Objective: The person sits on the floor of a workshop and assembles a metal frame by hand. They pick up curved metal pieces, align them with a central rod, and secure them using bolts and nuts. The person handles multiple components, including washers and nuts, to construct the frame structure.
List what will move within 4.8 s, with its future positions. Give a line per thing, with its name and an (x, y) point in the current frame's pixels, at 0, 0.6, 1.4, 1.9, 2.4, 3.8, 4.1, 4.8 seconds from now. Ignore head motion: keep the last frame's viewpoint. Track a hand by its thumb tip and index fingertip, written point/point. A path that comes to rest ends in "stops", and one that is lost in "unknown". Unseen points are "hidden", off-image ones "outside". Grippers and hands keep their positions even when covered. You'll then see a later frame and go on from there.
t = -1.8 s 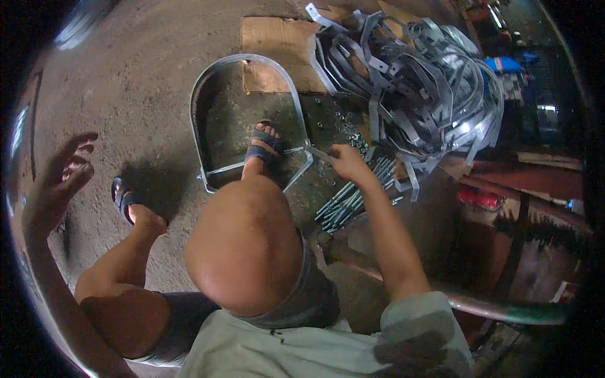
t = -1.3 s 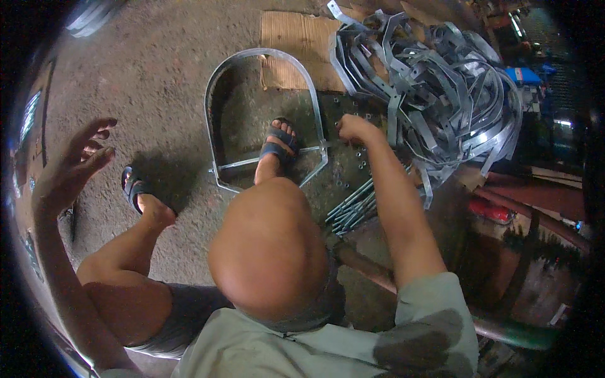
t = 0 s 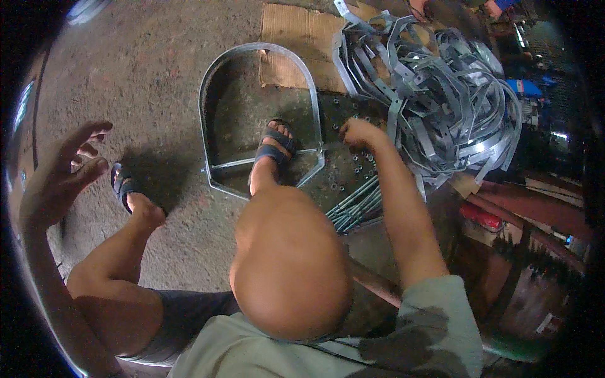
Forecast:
D-shaped metal frame with cross rod: (261, 121) (261, 121) (261, 121) (261, 121) (261, 121) (240, 73) (230, 79) (252, 62)
steel wrench: (345, 140) hidden hidden hidden (353, 187) stops
left hand: (100, 168)/(102, 129) (107, 166)/(109, 126) (136, 143)/(127, 110) (190, 166)/(179, 150) (277, 209)/(268, 190) (197, 57)/(175, 72) (276, 85)/(231, 50) (278, 59)/outside
right hand: (348, 140)/(344, 138) (332, 172)/(331, 165) (412, 196)/(430, 190) unknown

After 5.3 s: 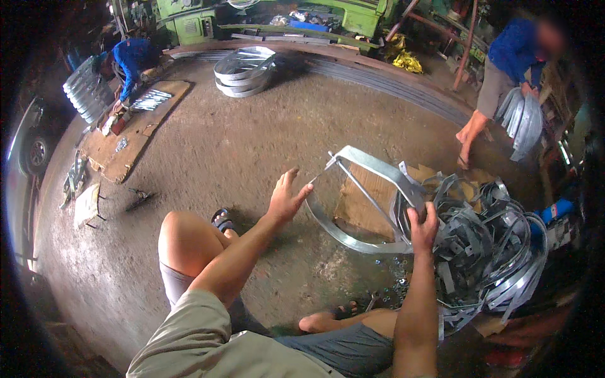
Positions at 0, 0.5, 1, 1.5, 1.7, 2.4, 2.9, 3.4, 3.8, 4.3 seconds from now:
D-shaped metal frame with cross rod: (364, 200) (369, 222) (369, 219) (321, 262) (318, 259) (309, 261) (304, 261) (330, 226) (332, 217) (331, 214)
left hand: (312, 188)/(296, 170) (349, 208)/(341, 189) (351, 200)/(342, 184) (290, 218)/(283, 223) (290, 218)/(282, 223) (279, 232)/(274, 230) (274, 232)/(270, 231) (301, 193)/(292, 195) (299, 227)/(287, 210) (278, 242)/(271, 238)
right hand: (409, 211)/(418, 208) (422, 230)/(432, 227) (421, 220)/(432, 214) (353, 220)/(366, 222) (348, 222)/(363, 219) (364, 272)/(375, 271) (332, 291)/(337, 292) (367, 243)/(370, 244) (350, 251)/(359, 252) (351, 247)/(355, 252)

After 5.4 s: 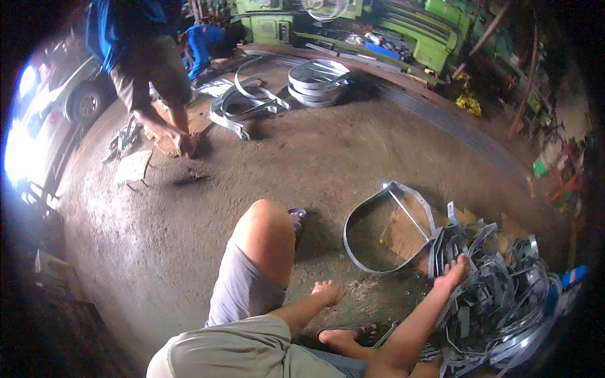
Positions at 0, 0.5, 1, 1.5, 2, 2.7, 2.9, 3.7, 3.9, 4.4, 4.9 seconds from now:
D-shaped metal frame with cross rod: (389, 228) (389, 228) (389, 228) (389, 228) (389, 228) (399, 230) (393, 228) (408, 228) (402, 230) (407, 234) (390, 236)
bent metal bracket strip: hidden hidden hidden hidden hidden (451, 349) (450, 338) (444, 290) (442, 291) (412, 277) (434, 281)
left hand: (336, 301)/(337, 288) (334, 302)/(335, 293) (322, 297)/(322, 286) (321, 278)/(321, 269) (326, 284)/(328, 275) (350, 263)/(343, 261) (342, 263)/(330, 259) (361, 279)/(359, 269) (358, 279)/(361, 271) (334, 270)/(333, 257) (332, 250)/(329, 251)
right hand: (463, 254)/(463, 255) (452, 272)/(459, 270) (406, 271)/(414, 262) (501, 263)/(501, 257) (448, 346)/(441, 348) (453, 361)/(453, 368) (445, 351)/(455, 353) (427, 317)/(437, 316) (422, 316)/(435, 312) (391, 295)/(404, 287) (410, 290)/(421, 290)

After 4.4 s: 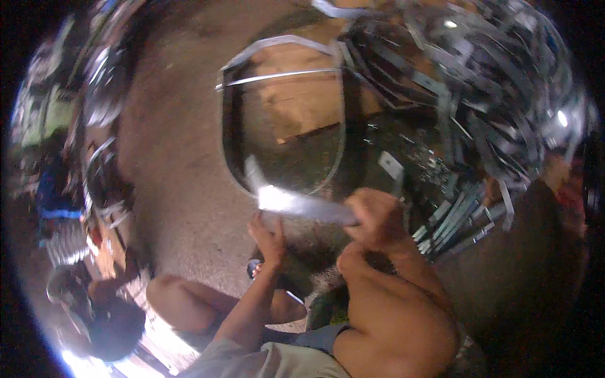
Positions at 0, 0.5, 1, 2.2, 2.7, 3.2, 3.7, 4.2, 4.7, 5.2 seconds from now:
D-shaped metal frame with cross rod: (283, 115) (284, 121) (275, 123) (268, 159) (197, 140) hidden hidden (48, 99) (80, 93) (90, 87)
bent metal bracket strip: (336, 213) (356, 173) (399, 194) (340, 199) stops
left hand: (277, 220)/(262, 211) (260, 195)/(261, 195) (275, 206)/(280, 206) (310, 251)/(317, 254) (338, 254)/(352, 250) (103, 158)/(151, 129) (73, 124)/(81, 130) (58, 143)/(63, 149) (79, 131)/(82, 136) (86, 116)/(89, 121)
right hand: (348, 222)/(351, 203) (363, 199)/(383, 180) (406, 179)/(416, 181) (341, 167)/(354, 155) (251, 161)/(261, 106) unknown

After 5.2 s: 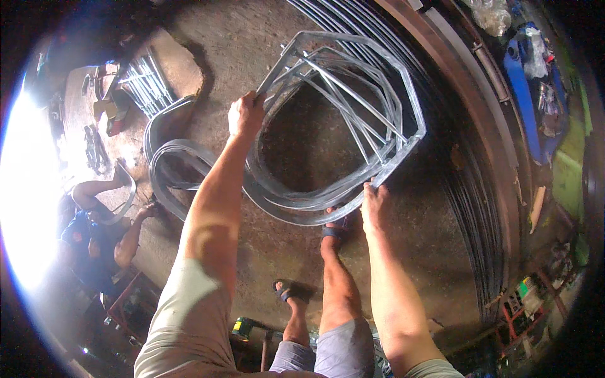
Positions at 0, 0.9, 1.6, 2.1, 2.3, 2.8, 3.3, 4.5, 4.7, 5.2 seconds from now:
left hand: (264, 95)/(258, 99) (266, 97)/(260, 99) (268, 99)/(264, 100) (268, 190)/(251, 177) (296, 293)/(283, 286) (365, 371)/(366, 369) (353, 367)/(354, 362) outside/(297, 376) (307, 373)/(309, 369) outside/(301, 377)
right hand: (368, 183)/(372, 180) (360, 186)/(362, 186) (362, 186)/(366, 185) (394, 240)/(407, 229) (425, 285)/(434, 277) (444, 310)/(451, 296) (420, 307)/(433, 291) (185, 351)/(183, 346) (195, 360)/(194, 357) (231, 367)/(229, 365)

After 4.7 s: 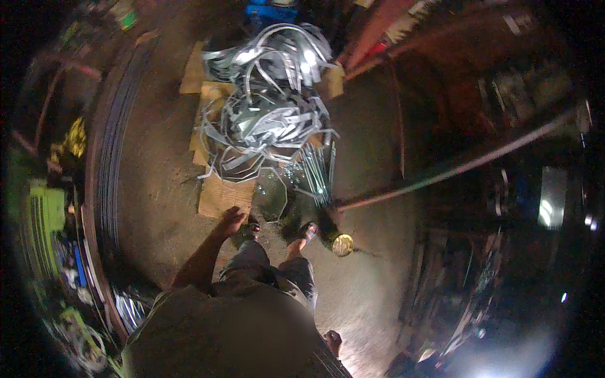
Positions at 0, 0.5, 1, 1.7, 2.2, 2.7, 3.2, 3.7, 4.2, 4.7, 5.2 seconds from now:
threaded metal rod: hidden hidden hidden hidden hidden hidden (315, 170) (306, 156) (257, 207) (256, 224) (258, 226)
small metal washer: hidden hidden hidden hidden hidden (277, 170) (273, 186) (268, 208) (261, 240) (249, 253) (247, 248)
left hand: (242, 216)/(241, 214) (230, 242)/(228, 241) (271, 237)/(268, 235) (279, 190)/(275, 187) (287, 185)/(284, 183) (284, 175)/(280, 167) (281, 195)/(280, 194) (267, 222)/(262, 219) (262, 241)/(258, 241) (250, 255)/(247, 253) (248, 251)/(245, 247)
right hand: (328, 331)/(330, 329) (384, 243)/(385, 245) (326, 193)/(327, 189) (284, 170)/(284, 166) (290, 182)/(289, 178) (306, 167)/(308, 165) (310, 172)/(312, 168) (303, 160)/(303, 155) (277, 201)/(273, 197) (272, 217)/(267, 215) (273, 216)/(268, 215)

